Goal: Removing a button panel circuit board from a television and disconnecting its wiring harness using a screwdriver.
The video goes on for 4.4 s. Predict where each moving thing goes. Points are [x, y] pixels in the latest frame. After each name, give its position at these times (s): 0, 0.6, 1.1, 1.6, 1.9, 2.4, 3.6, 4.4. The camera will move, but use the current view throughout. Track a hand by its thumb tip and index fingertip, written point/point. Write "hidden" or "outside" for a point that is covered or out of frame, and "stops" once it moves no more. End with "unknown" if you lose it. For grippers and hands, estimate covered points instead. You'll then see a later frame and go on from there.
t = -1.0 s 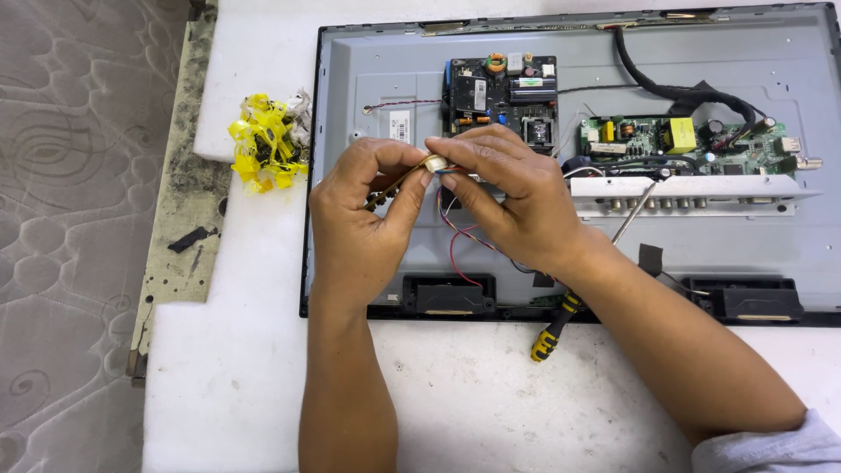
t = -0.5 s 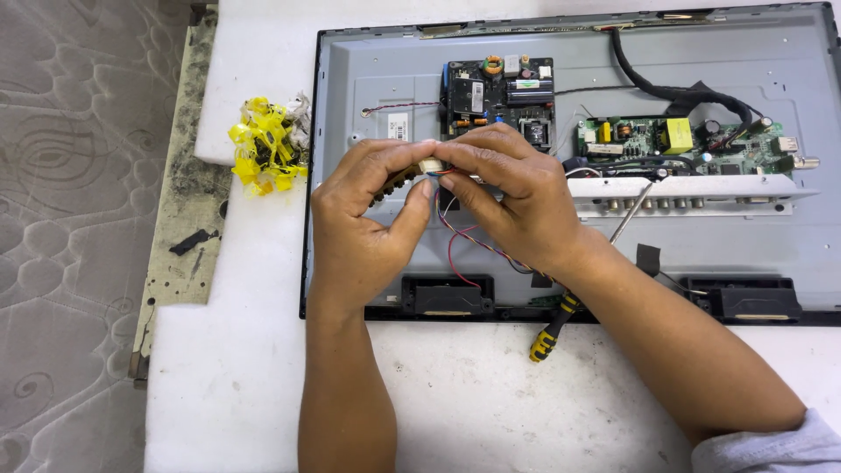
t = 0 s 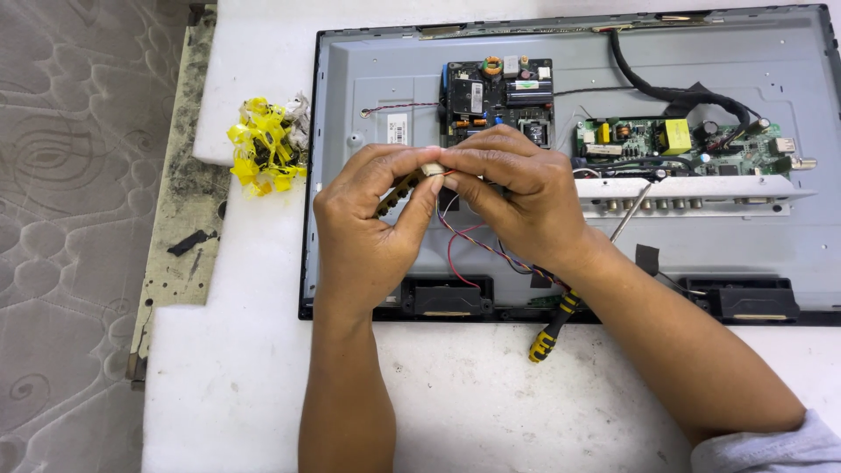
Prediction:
yellow button panel circuit board: [398, 192] [347, 158] [348, 167] [349, 182] [350, 185] stops
yellow and black screwdriver: [576, 293] [576, 293] [576, 293] [576, 293] [576, 293] [576, 293] [573, 294] [586, 240]
multicolored wiring harness with white connector: [445, 214] [426, 164] stops
left hand: [436, 175]/[440, 154] [365, 159]/[342, 123] [358, 141]/[342, 153] [362, 149]/[343, 158] [366, 150]/[343, 156] [364, 148]/[345, 156] [372, 158]/[348, 152] [370, 156]/[348, 151]
right hand: [442, 181]/[438, 155] [467, 149]/[467, 102] [524, 112]/[533, 62] [572, 101]/[585, 50] [719, 124]/[718, 73] [557, 242]/[552, 232] [568, 312]/[560, 296] [568, 242]/[563, 217]

